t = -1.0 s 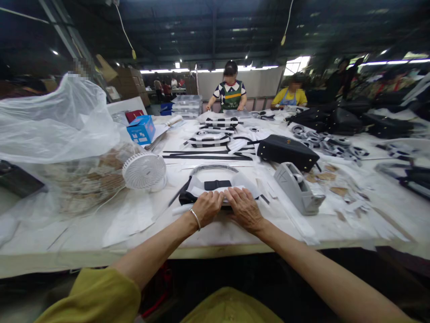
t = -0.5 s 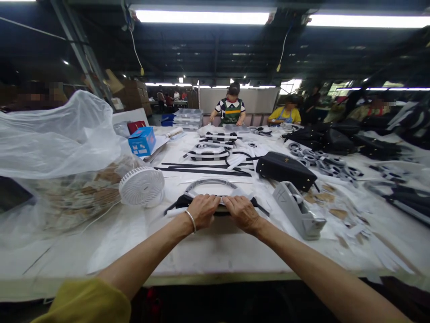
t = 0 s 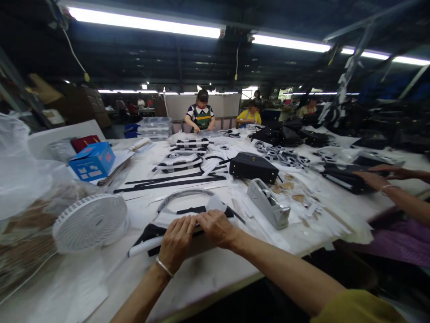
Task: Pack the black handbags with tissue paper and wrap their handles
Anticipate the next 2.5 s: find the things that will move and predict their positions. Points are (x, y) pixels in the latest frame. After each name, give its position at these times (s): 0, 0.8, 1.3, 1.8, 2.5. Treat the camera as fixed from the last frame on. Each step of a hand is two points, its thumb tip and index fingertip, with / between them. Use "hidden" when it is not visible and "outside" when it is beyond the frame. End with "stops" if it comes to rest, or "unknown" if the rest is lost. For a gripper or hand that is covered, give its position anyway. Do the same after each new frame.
black handbag with white padding: (185, 224) (183, 215) (178, 211) (176, 214) (184, 217)
white tissue paper strip: hidden (234, 208) (231, 210) (226, 247) (230, 248)
left hand: (190, 228)/(195, 218) (167, 231)/(171, 217) (163, 227)/(161, 217) (165, 228)/(160, 218) (167, 231)/(167, 220)
right hand: (201, 226)/(199, 223) (246, 228)/(242, 221) (233, 227)/(231, 229) (238, 297)/(232, 294) (245, 272)/(242, 273)

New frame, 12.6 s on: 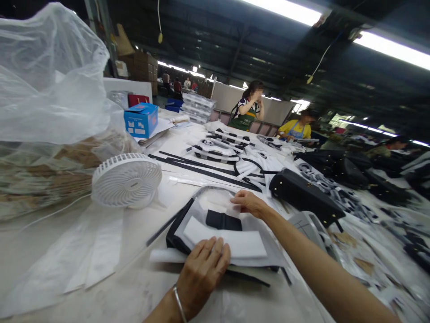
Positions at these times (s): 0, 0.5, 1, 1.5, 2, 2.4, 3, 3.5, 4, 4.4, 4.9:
white tissue paper strip: (231, 206) (236, 238) (241, 239) (256, 211) (254, 247) (230, 317) outside outside stops
right hand: (230, 200)/(235, 199) (244, 280)/(236, 262) (245, 286)/(235, 258) (271, 205)/(271, 214) (261, 281)/(247, 268) outside outside (241, 260)/(230, 237) (243, 251)/(238, 255) (271, 221)/(270, 226) (249, 263)/(244, 266)

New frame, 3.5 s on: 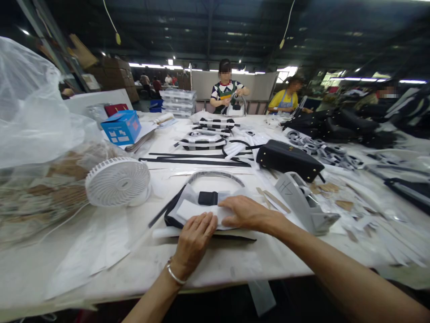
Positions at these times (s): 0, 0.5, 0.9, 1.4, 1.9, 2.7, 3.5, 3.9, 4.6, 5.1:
white tissue paper strip: (259, 289) (259, 289) (259, 289) (259, 289) (259, 289) (250, 290) (237, 285) (234, 286) hidden hidden
left hand: (210, 229)/(218, 218) (210, 230)/(218, 218) (209, 228)/(217, 219) (209, 231)/(218, 220) (223, 241)/(224, 231) (227, 239)/(235, 231) (229, 239)/(236, 231) (231, 238)/(236, 233) (236, 242)/(239, 239) unknown
right hand: (226, 222)/(218, 208) (228, 215)/(225, 219) (250, 186)/(251, 191) (233, 222)/(231, 226) (238, 236)/(228, 232) (258, 290)/(248, 281) (250, 297)/(234, 298) (245, 301)/(232, 307) unknown

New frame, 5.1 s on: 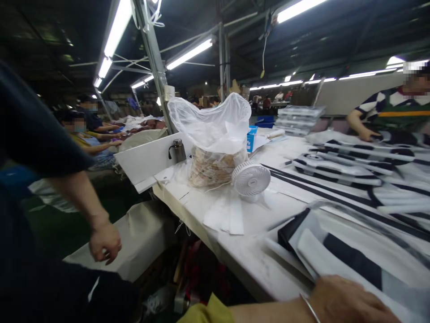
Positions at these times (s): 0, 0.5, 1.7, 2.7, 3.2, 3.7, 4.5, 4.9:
white tissue paper strip: hidden outside outside (427, 316) outside outside outside outside
right hand: (311, 303)/(302, 269) outside outside (416, 310)/(410, 315) unknown

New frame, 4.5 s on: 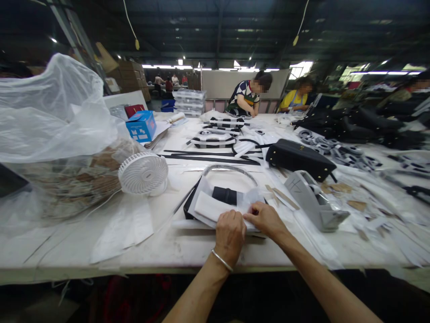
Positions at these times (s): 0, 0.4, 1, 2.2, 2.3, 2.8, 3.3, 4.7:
left hand: (239, 219)/(242, 224) (242, 222)/(247, 219) (252, 233)/(252, 220) (250, 233)/(251, 222) (250, 234)/(251, 221) (249, 232)/(251, 221) stops
right hand: (246, 214)/(251, 219) (247, 214)/(252, 219) (250, 213)/(253, 215) (267, 219)/(265, 223) (298, 197)/(296, 197) (332, 200)/(329, 207) (355, 204)/(356, 211) (248, 181)/(242, 171)

